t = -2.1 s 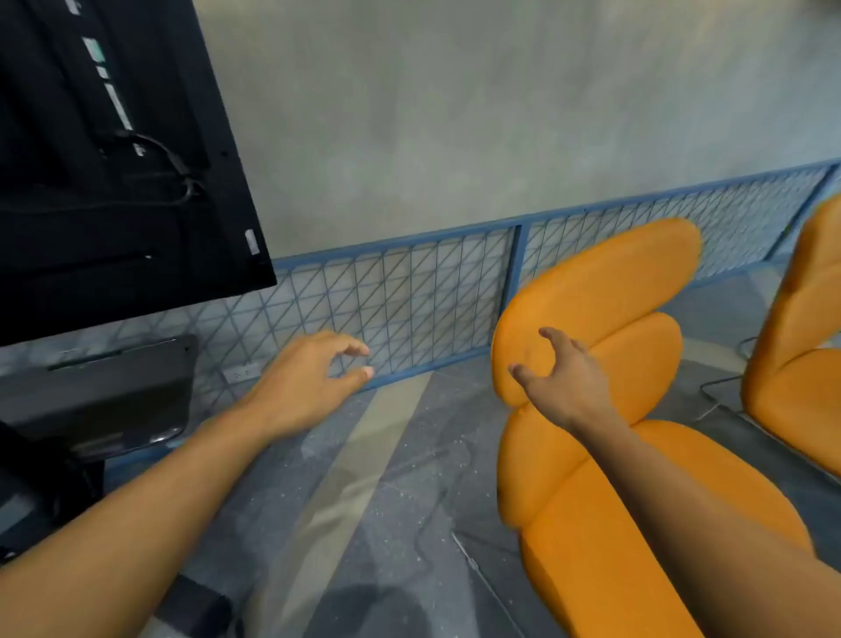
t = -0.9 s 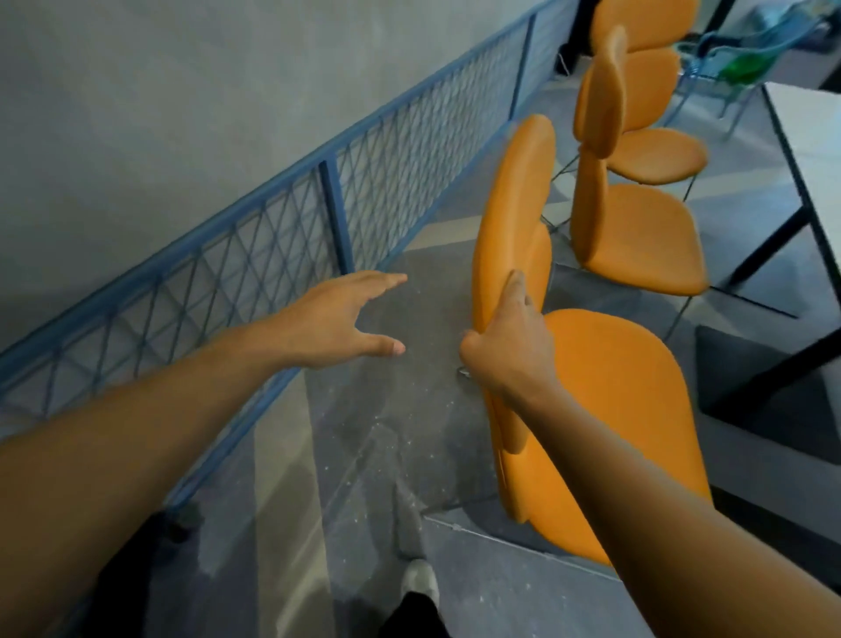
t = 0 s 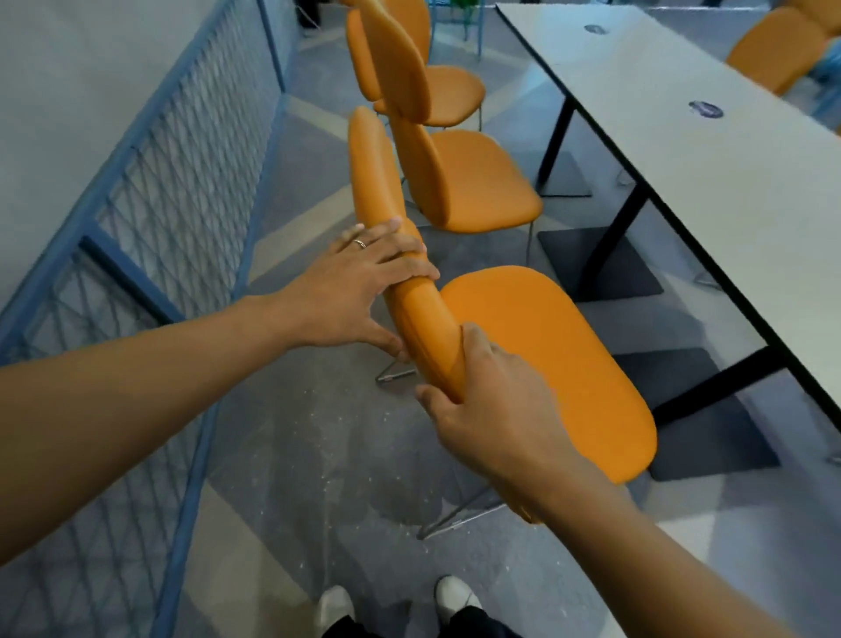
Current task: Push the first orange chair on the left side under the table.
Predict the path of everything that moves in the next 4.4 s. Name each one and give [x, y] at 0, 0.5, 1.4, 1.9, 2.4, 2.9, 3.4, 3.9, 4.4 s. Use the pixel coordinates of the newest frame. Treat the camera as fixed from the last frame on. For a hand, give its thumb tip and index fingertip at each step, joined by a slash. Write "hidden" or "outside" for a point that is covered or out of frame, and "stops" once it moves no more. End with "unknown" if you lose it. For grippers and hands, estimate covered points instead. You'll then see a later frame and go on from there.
orange padded chair: [493, 342] [481, 335] [470, 353] [475, 354] [468, 346] [484, 321] [523, 317] [580, 318] [586, 334]
left hand: [414, 357]/[438, 270] [410, 334]/[431, 271] [374, 284]/[420, 239] [370, 276]/[411, 230] [370, 261]/[401, 217] [407, 217]/[444, 183] [464, 210]/[506, 173] [546, 209]/[586, 174] [551, 233]/[589, 195]
right hand: [413, 383]/[454, 341] [408, 371]/[457, 343] [383, 309]/[451, 353] [377, 313]/[460, 362] [355, 280]/[433, 344] [393, 231]/[439, 291] [464, 218]/[507, 277] [564, 224]/[604, 272] [574, 257]/[624, 315]

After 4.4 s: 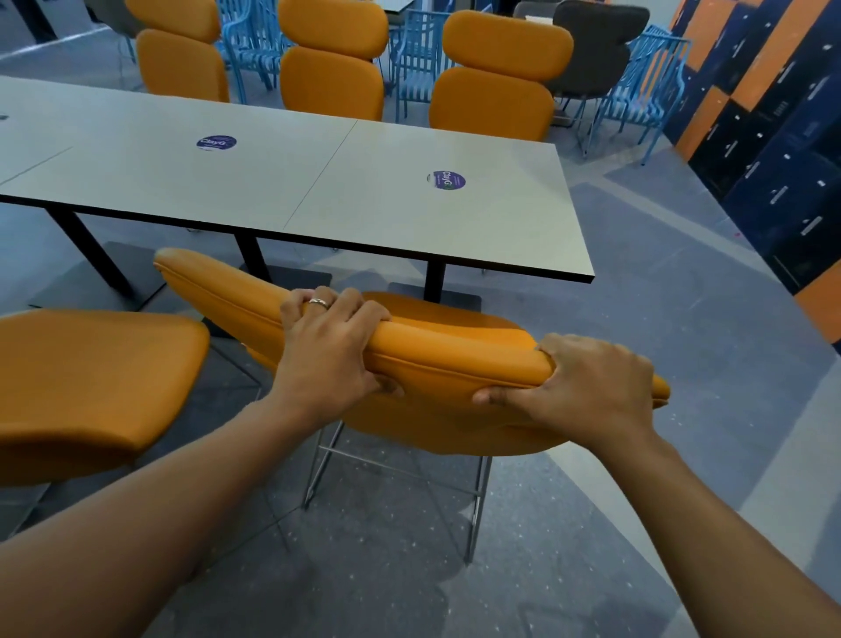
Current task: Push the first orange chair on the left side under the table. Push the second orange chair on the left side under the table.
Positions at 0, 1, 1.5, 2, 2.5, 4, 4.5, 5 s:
orange padded chair: [423, 381] [414, 384] [442, 372] [436, 350] [425, 326] [418, 294] stops
left hand: [404, 385]/[380, 321] [326, 376]/[317, 310] [385, 350]/[357, 299] [377, 298]/[354, 249] [369, 256]/[353, 216] [308, 259]/[295, 221] [45, 398]/[42, 373] outside
right hand: [483, 392]/[546, 381] [408, 395]/[471, 366] [461, 355]/[511, 335] [444, 301]/[492, 287] [425, 259]/[475, 247] [355, 246]/[369, 221] [135, 404]/[157, 382] outside

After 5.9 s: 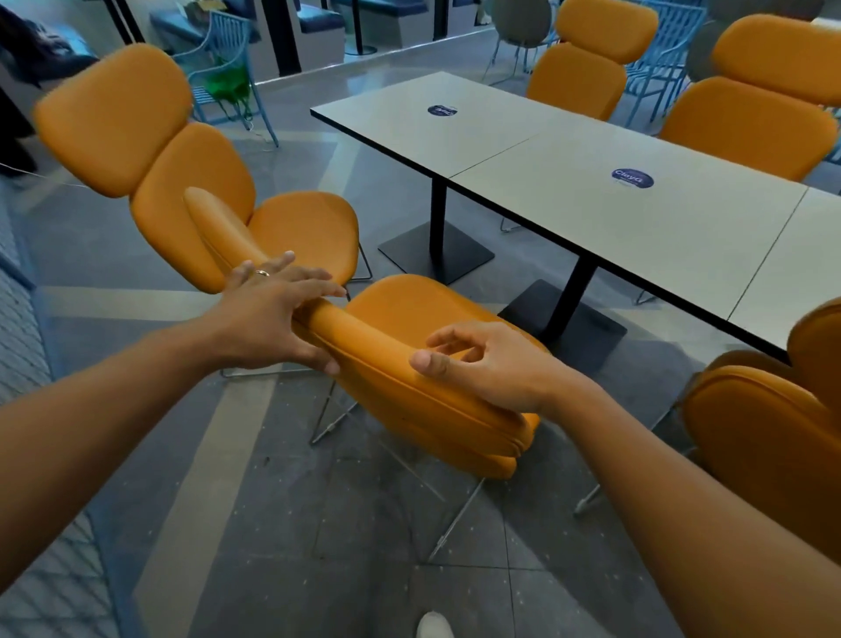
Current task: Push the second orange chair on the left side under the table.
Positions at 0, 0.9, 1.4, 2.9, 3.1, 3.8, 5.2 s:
orange padded chair: [388, 362] [413, 364] [451, 366] [469, 336] [466, 338] [480, 331] [536, 300]
left hand: [341, 371]/[347, 287] [306, 355]/[323, 294] [406, 353]/[390, 299] [388, 276]/[396, 224] [385, 271]/[391, 229] [386, 237]/[405, 199] [481, 193]/[493, 162]
right hand: [415, 350]/[419, 337] [347, 364]/[428, 371] [470, 343]/[531, 344] [450, 282]/[507, 273] [444, 278]/[498, 280] [422, 249]/[480, 274] [522, 199]/[574, 215]

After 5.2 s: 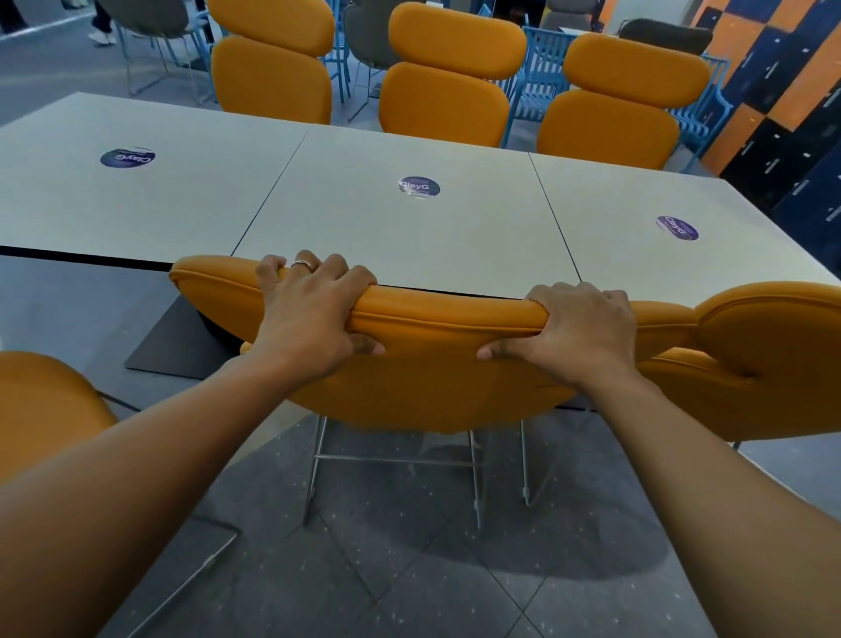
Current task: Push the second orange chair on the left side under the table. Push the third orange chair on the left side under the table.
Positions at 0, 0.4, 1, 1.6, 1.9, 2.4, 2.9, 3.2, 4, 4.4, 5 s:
orange padded chair: [420, 362] [422, 345] [415, 345] [301, 363] stops
orange padded chair: [39, 408] [39, 408] [39, 408] [39, 408] [39, 408] [39, 408] [39, 408] [39, 408] [39, 408] outside outside
left hand: [389, 338]/[374, 280] [390, 310]/[373, 257] [385, 309]/[374, 249] [224, 408]/[202, 368] outside outside unknown
right hand: [479, 338]/[521, 313] [471, 306]/[512, 286] [474, 309]/[511, 281] [304, 369]/[308, 353] [157, 499]/[174, 478] outside outside outside unknown

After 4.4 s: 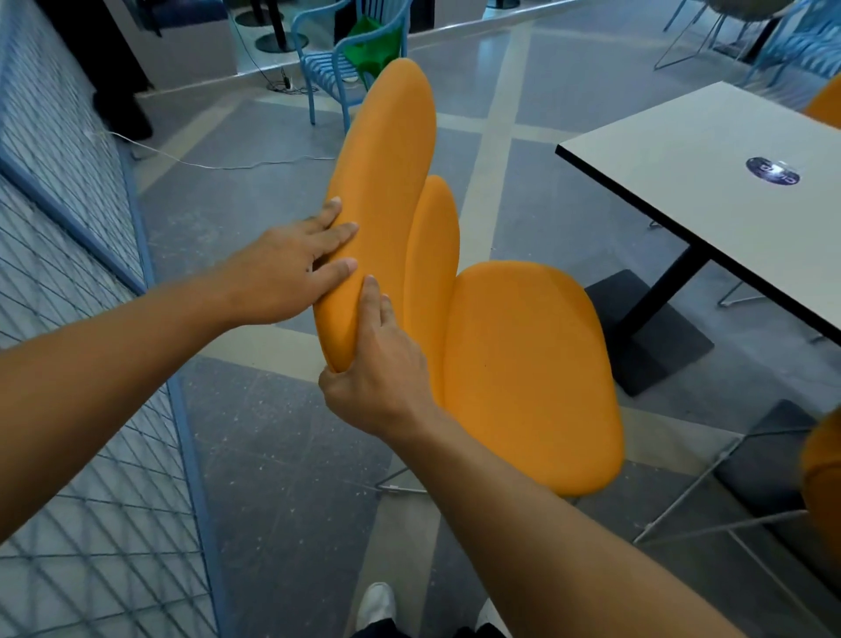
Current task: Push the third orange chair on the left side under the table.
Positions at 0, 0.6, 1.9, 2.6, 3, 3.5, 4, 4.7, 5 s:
orange padded chair: [447, 309] [470, 319] [567, 353] [576, 355] [585, 357] [560, 343] [567, 343] stops
left hand: [354, 260]/[355, 216] [396, 338]/[430, 256] [773, 439]/[688, 355] outside/[762, 371] [739, 384]/[724, 312] [562, 282]/[586, 222] [573, 274]/[554, 234] [539, 282]/[549, 229] [547, 269]/[560, 220]
right hand: [327, 368]/[371, 271] [404, 404]/[435, 294] [755, 483]/[746, 393] outside/[840, 437] [803, 446]/[821, 391] [652, 339]/[694, 326] [617, 334]/[664, 337] [576, 308]/[649, 325] [592, 287]/[658, 312]

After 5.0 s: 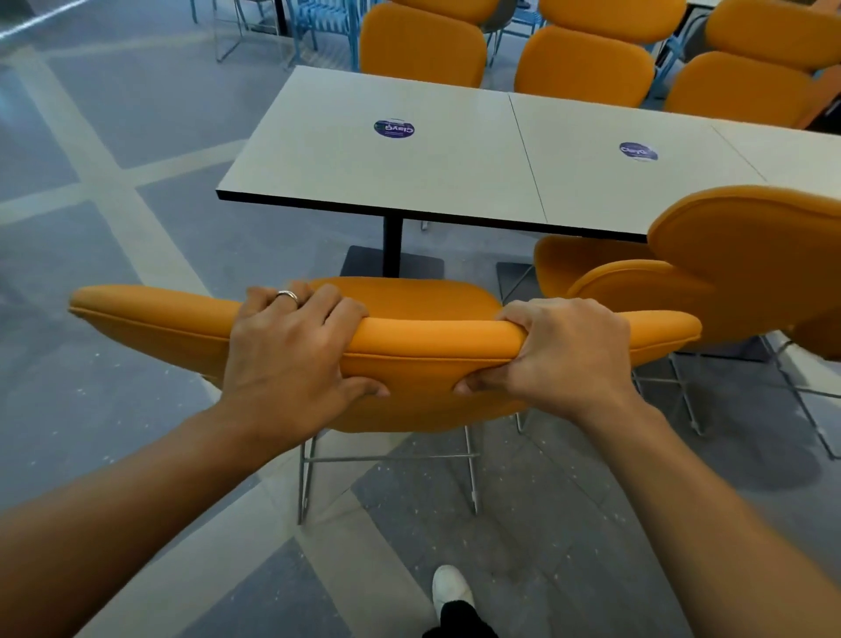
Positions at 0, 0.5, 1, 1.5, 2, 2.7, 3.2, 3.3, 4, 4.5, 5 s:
orange padded chair: [401, 366] [378, 303] [392, 268] [393, 282] [380, 271] [377, 272] [368, 281] [368, 279] [350, 241] [365, 211] [377, 194]
left hand: [390, 382]/[351, 318] [375, 298]/[343, 242] [407, 261]/[374, 215] [419, 286]/[386, 236] [413, 265]/[379, 227] [414, 268]/[381, 227] [416, 277]/[382, 238] [416, 276]/[378, 235] [340, 216]/[310, 178] [373, 187]/[343, 155] [375, 177]/[348, 149]
right hand: [452, 372]/[500, 338] [424, 288]/[470, 270] [452, 259]/[494, 237] [459, 280]/[491, 256] [454, 267]/[487, 242] [454, 268]/[485, 245] [457, 278]/[480, 250] [453, 274]/[479, 246] [376, 225]/[430, 212] [405, 189]/[444, 179] [409, 182]/[448, 173]

